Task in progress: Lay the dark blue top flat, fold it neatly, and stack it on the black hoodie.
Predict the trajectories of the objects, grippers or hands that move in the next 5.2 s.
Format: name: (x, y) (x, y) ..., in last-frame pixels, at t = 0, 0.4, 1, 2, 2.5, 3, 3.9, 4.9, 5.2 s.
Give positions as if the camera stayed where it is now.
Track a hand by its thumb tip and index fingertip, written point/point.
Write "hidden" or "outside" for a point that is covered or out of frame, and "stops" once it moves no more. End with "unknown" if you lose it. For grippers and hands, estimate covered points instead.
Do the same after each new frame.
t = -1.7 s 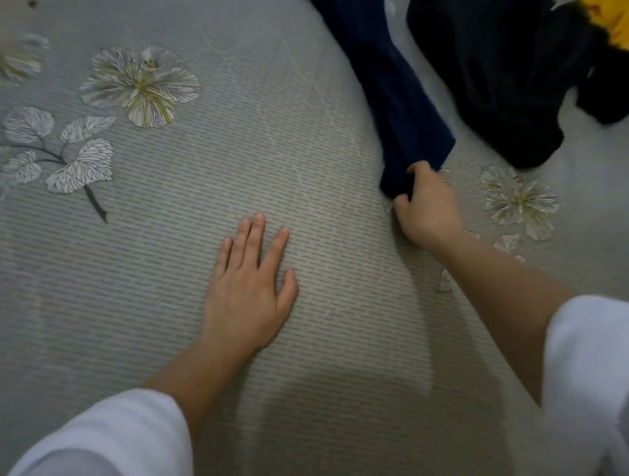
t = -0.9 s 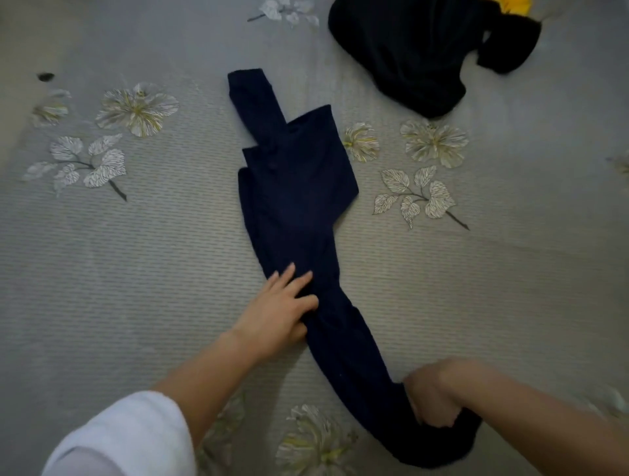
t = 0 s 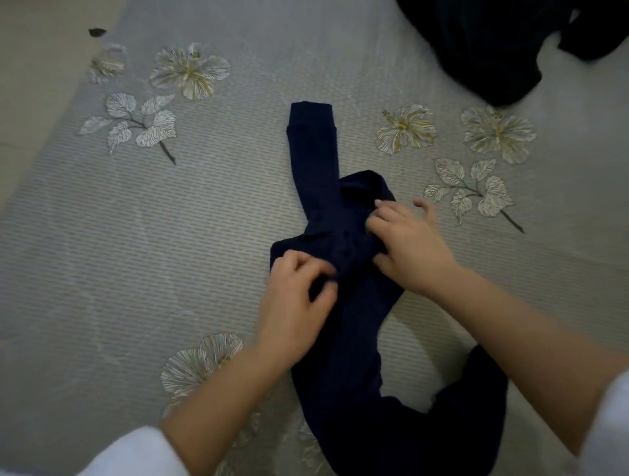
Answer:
dark blue long-sleeved top: (344, 309) (363, 315) (390, 338) hidden hidden hidden hidden (422, 305) (417, 317)
left hand: (335, 277)/(334, 269) (364, 355)/(379, 344) (327, 252)/(315, 251) unknown
right hand: (383, 261)/(372, 237) (442, 305)/(437, 298) (433, 264)/(428, 256) unknown

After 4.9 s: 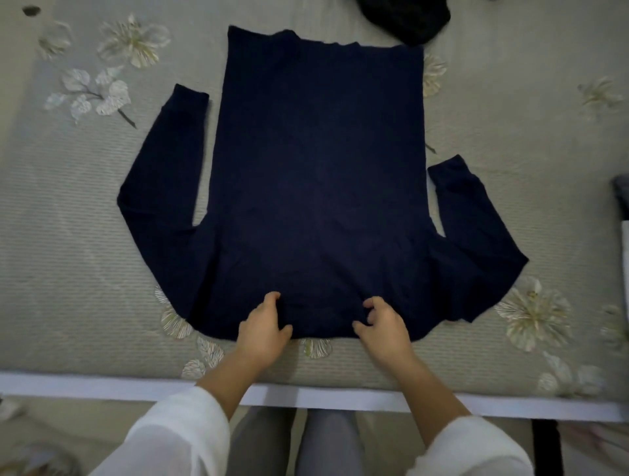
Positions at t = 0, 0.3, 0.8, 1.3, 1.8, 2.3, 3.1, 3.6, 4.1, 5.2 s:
dark blue long-sleeved top: (319, 191) (320, 205) (320, 201) (345, 208) (366, 204) (352, 202) (384, 206) (390, 208) (315, 195) (309, 193)
left hand: (291, 320)/(281, 293) (271, 368)/(285, 358) (400, 288)/(384, 257) (407, 293)/(385, 261) (421, 287)/(389, 255) (420, 286)/(388, 256) (479, 307)/(489, 275) (487, 291)/(483, 256) (329, 233)/(342, 228) (262, 129)/(258, 126)
right hand: (355, 321)/(357, 309) (373, 373)/(352, 363) (504, 285)/(500, 278) (532, 237)/(542, 250) (513, 247)/(511, 243) (489, 226)/(499, 223) outside (618, 210)/outside (397, 117)/(393, 114) (369, 238)/(397, 219)

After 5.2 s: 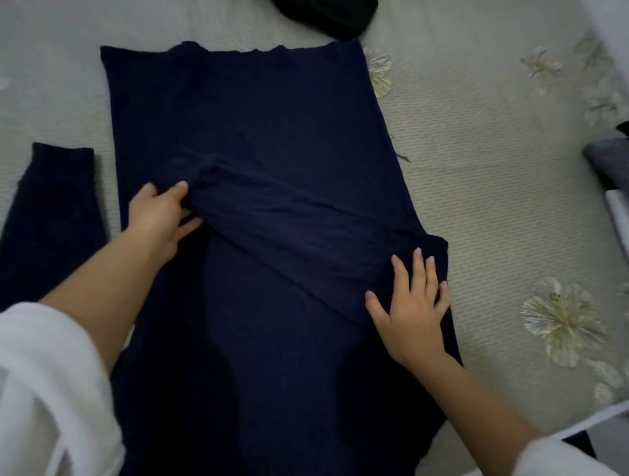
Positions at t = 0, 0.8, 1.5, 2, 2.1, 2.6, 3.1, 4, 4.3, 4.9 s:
dark blue long-sleeved top: (275, 250) (274, 239) (238, 243) (242, 251) (234, 266) (199, 292) (196, 270) (283, 266) (291, 254) (297, 257)
left hand: (186, 180)/(179, 177) (29, 273)/(10, 275) outside outside outside outside outside (205, 415)/(172, 333) (207, 404)/(201, 328) (272, 369)/(248, 327)
right hand: (368, 289)/(394, 254) (186, 316)/(186, 269) (187, 315)/(185, 270) (185, 318)/(187, 271) (178, 318)/(186, 270) (164, 323)/(173, 279) (220, 291)/(213, 271) (307, 220)/(316, 224) (356, 155)/(356, 144) (341, 224)/(347, 177)

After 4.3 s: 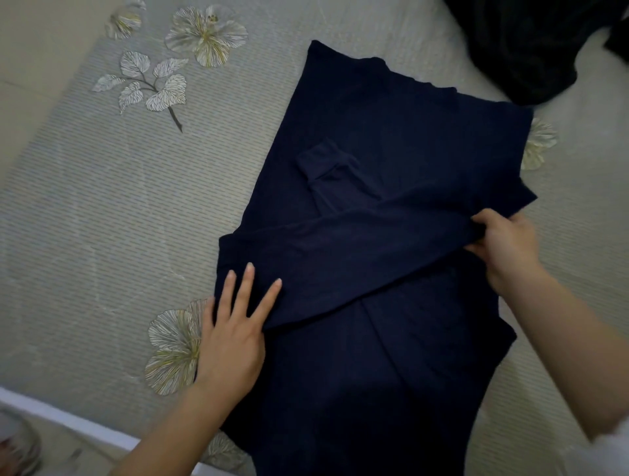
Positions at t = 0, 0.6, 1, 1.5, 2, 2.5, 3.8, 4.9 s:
dark blue long-sleeved top: (369, 265) (371, 270) (365, 279) (366, 278) (358, 311) (339, 360) (354, 282) (344, 312)
left hand: (248, 335)/(273, 280) (305, 342)/(305, 299) (283, 391)/(301, 337) (255, 407)/(281, 376) (298, 420)/(245, 423) (253, 450)/(260, 442) (270, 252)/(243, 228) (307, 381)/(311, 336)
right hand: (471, 214)/(477, 205) (423, 264)/(451, 228) (381, 436)/(389, 380) (407, 453)/(400, 393) (432, 464)/(391, 437) outside (451, 338)/(485, 341) (458, 428)/(458, 416)

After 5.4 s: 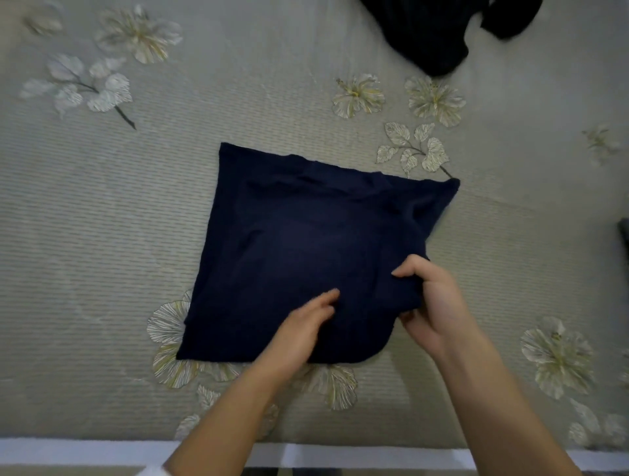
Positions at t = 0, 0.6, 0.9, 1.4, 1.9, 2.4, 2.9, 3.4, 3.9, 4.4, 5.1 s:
dark blue long-sleeved top: (310, 255) (263, 247) (261, 253) (266, 255) (227, 325) (228, 321) (222, 331) (410, 392) outside outside outside
left hand: (331, 306)/(339, 289) (210, 302)/(215, 292) (193, 322)/(176, 308) (202, 332)/(192, 317) (83, 332)/(39, 327) (174, 361)/(89, 360) (152, 389)/(151, 384) (280, 362)/(275, 338) outside outside outside
right hand: (388, 275)/(373, 248) (234, 297)/(233, 287) (298, 258)/(307, 245) (303, 299)/(309, 305) (219, 396)/(226, 453) (309, 270)/(340, 242) (308, 273)/(304, 276) (543, 357)/(527, 359) outside outside outside

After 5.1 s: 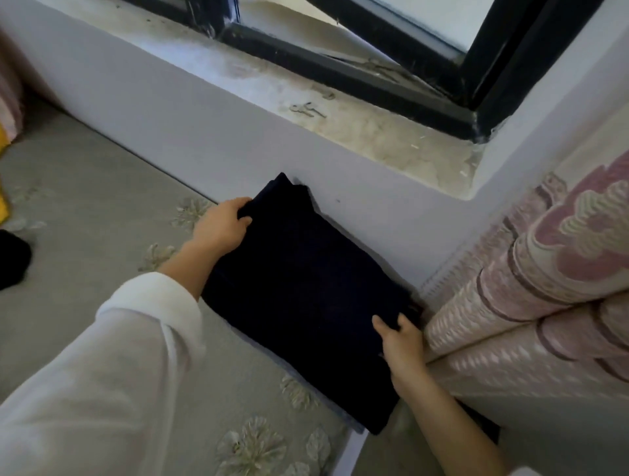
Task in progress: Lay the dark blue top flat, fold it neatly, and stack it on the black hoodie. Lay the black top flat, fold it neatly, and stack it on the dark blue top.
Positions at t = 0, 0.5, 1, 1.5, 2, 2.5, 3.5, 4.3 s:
dark blue long-sleeved top: (310, 290) (312, 299) (322, 316) (322, 316) hidden hidden hidden hidden
left hand: (249, 216)/(250, 197) (280, 325)/(263, 302) (283, 408)/(272, 377) outside unknown
right hand: (372, 316)/(390, 311) (329, 364)/(332, 335) (327, 397)/(339, 358) outside unknown

